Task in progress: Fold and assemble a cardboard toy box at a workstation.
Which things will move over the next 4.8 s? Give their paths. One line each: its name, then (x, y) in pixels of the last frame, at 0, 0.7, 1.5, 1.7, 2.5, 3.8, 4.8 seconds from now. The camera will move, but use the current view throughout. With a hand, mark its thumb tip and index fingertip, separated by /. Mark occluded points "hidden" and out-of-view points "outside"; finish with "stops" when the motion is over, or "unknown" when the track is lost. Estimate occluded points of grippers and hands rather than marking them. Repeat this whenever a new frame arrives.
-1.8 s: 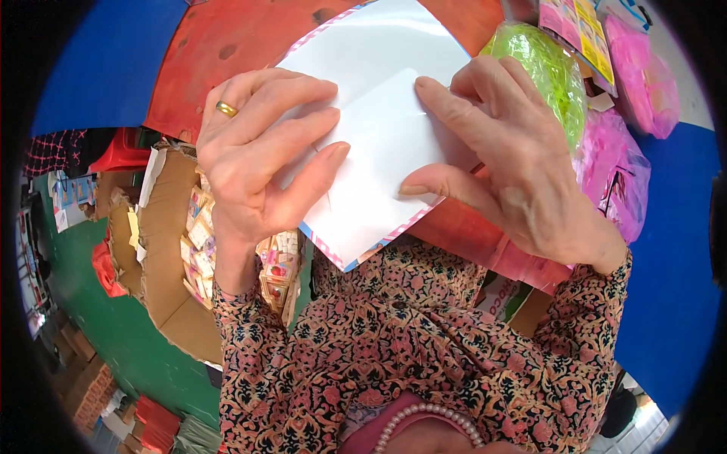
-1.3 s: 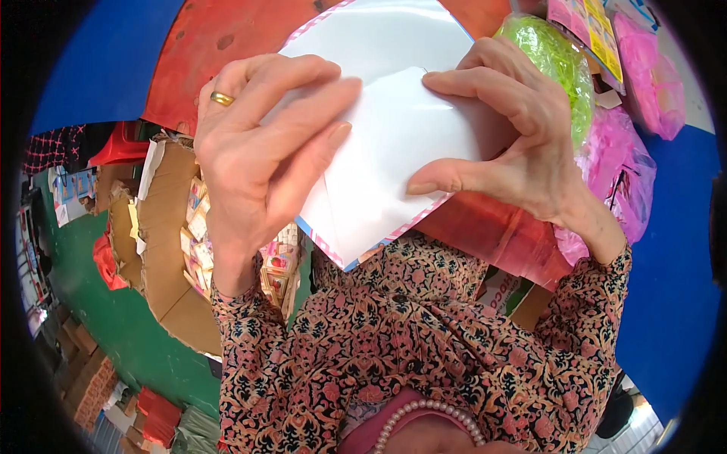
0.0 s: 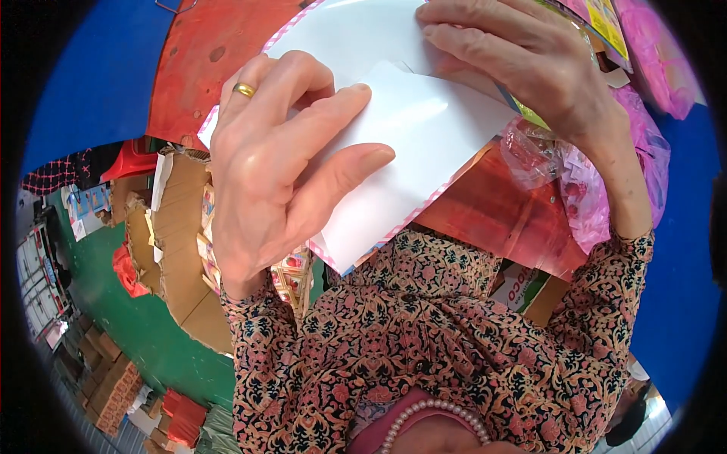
white cardboard toy box: (375, 116) (374, 125) (297, 154) (297, 142) (307, 132) (333, 112) (319, 127)
left hand: (364, 160)/(361, 85) (358, 152)/(358, 96) (274, 228)/(253, 152) (258, 192)/(251, 142) (250, 162)/(244, 127) (267, 144)/(263, 102) (281, 146)/(262, 114)
right hand: (437, 35)/(440, 9) (423, 93)/(423, 51) (412, 89)/(425, 77) (414, 85)/(407, 73) (365, 81)/(420, 95) (473, 184)/(469, 156) (462, 202)/(461, 174)

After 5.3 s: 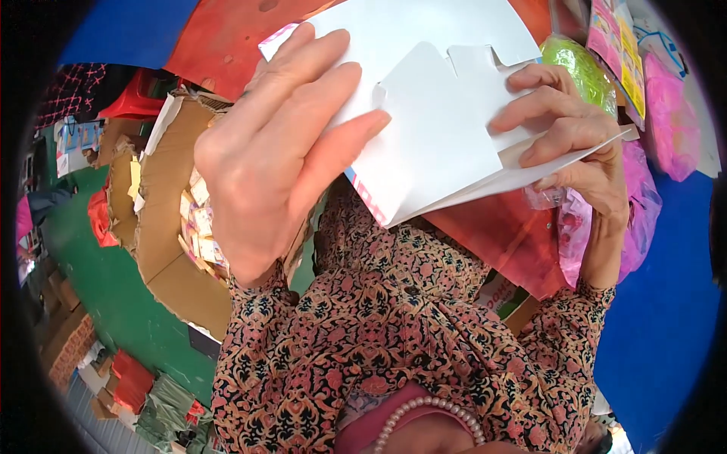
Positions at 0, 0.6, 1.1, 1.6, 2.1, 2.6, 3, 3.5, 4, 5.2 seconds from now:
white cardboard toy box: (415, 91) (383, 77) (415, 37) (420, 34) (422, 32) (422, 34) (385, 64) (417, 68) (413, 75) (548, 31)
left hand: (333, 112)/(346, 67) (264, 88)/(292, 52) (330, 84)/(311, 23) (345, 29)/(323, 1) (303, 20)/outside (353, 46)/outside (339, 128)/(351, 34) (353, 120)/(382, 46) (340, 96)/(375, 46) (456, 21)/outside
right hand: (533, 195)/(532, 171) (509, 170)/(511, 145) (530, 172)/(540, 138) (535, 175)/(531, 137) (540, 180)/(531, 141) (531, 182)/(522, 129) (510, 194)/(503, 150) (614, 117)/(537, 139) (540, 76)/(514, 89) (619, 74)/(602, 67)

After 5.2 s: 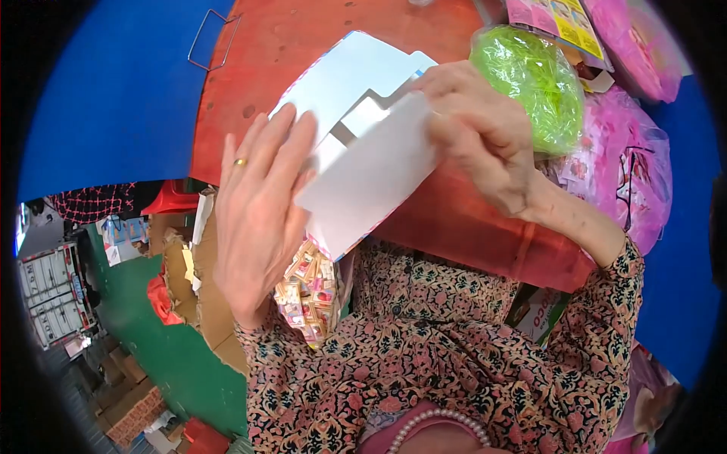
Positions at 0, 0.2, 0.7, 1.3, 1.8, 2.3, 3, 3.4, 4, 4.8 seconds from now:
white cardboard toy box: (354, 136) (356, 144) (327, 157) (319, 167) (327, 159) (321, 153) (321, 150) (323, 145) (314, 160) (276, 200)
left hand: (299, 170)/(306, 125) (320, 144)/(326, 107) (295, 137)/(294, 111) (278, 143)/(290, 103) (290, 151)/(311, 96) (274, 141)/(299, 88) (298, 146)/(306, 93) (301, 142)/(307, 94) (297, 168)/(269, 117) (248, 251)/(221, 208)
right hand: (424, 129)/(422, 123) (472, 122)/(464, 156) (419, 183)/(407, 143) (388, 169)/(344, 134) (377, 144)/(352, 118) (377, 124)/(357, 105) (359, 118)/(341, 111) (375, 93)/(374, 88) (364, 124)/(375, 113) (305, 198)/(314, 186)

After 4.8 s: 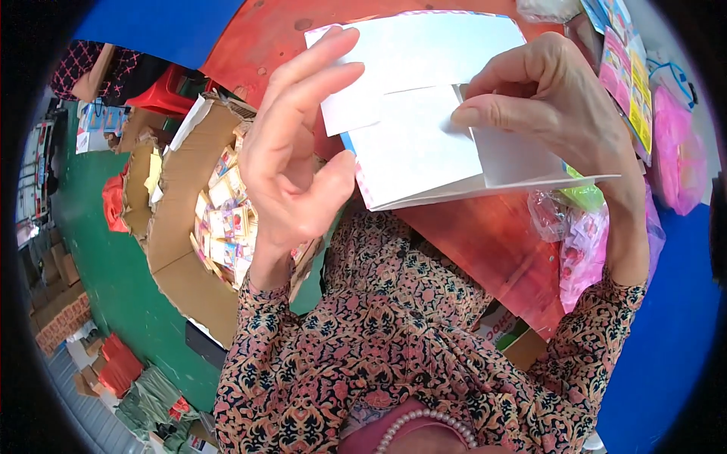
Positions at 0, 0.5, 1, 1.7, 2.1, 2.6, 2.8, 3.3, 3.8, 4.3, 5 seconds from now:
white cardboard toy box: (437, 100) (431, 105) (430, 109) (447, 97) (443, 100) (490, 81) (483, 86) (462, 97) (465, 99) (462, 97) (456, 99)
left hand: (340, 149)/(355, 63) (307, 103)/(330, 68) (325, 66)/(337, 40) (332, 28)/(334, 14) (359, 102)/(363, 69) (378, 101)/(389, 55) (383, 94)/(404, 55) (409, 98)/(444, 68) (419, 110)/(453, 94) (428, 154)/(441, 118) (430, 148)/(447, 97)
right hand: (465, 120)/(470, 114) (466, 144)/(474, 130) (461, 142)/(470, 121) (479, 134)/(493, 123) (480, 138)/(490, 129) (566, 31)/(560, 25) (550, 67)/(543, 55) (534, 90)/(533, 74) (529, 89)/(530, 73) (527, 88)/(533, 69) (501, 81)/(516, 75)

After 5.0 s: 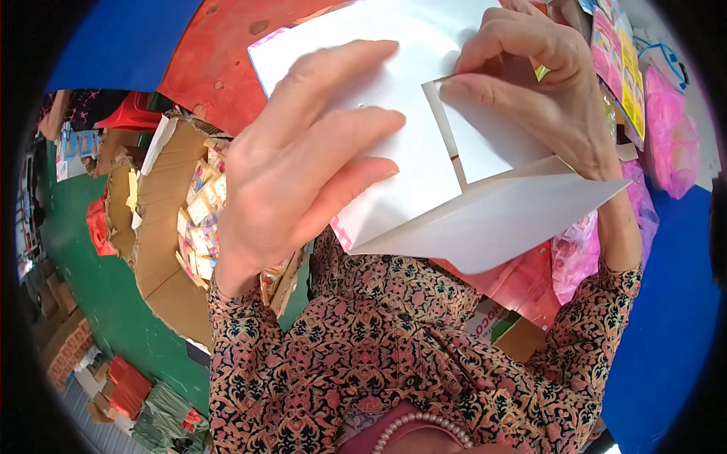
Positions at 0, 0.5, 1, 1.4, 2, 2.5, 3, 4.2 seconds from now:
white cardboard toy box: (418, 111) (431, 125) (408, 125) (427, 126) (422, 134) (422, 159) (390, 161) (379, 154)
left hand: (391, 167)/(406, 111) (409, 157)/(392, 46) (390, 150)/(370, 37) (406, 96)/(395, 27) (423, 74)/(408, 49) (421, 89)/(386, 76) (398, 78)/(360, 64) (403, 85)/(334, 53)
right hand: (470, 86)/(487, 78) (458, 136)/(467, 103) (452, 146)/(411, 94) (460, 146)/(428, 104) (473, 168)/(442, 138) (445, 185)/(423, 176) (453, 247)/(425, 209) (438, 225)/(412, 154)

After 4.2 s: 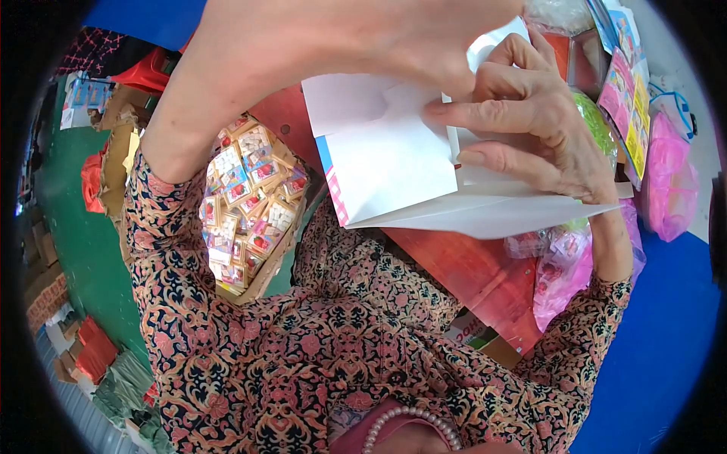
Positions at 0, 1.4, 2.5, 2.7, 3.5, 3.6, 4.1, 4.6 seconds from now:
white cardboard toy box: (415, 104) (429, 111) (441, 123) (439, 121) (441, 118) (447, 118) (468, 96) (509, 89)
left hand: (444, 47)/(395, 8) (352, 99)/(368, 78) (363, 88)/(386, 80) (363, 88)/(389, 76) (361, 135)/(380, 93) (371, 143)/(381, 95) (380, 106)/(430, 66) (468, 183)/(472, 58)
right hand: (461, 179)/(437, 117) (479, 148)/(446, 94) (480, 139)/(451, 85) (461, 115)/(440, 83) (478, 134)/(472, 108) (486, 131)/(473, 103) (517, 90)/(499, 55) (579, 77)/(628, 68)

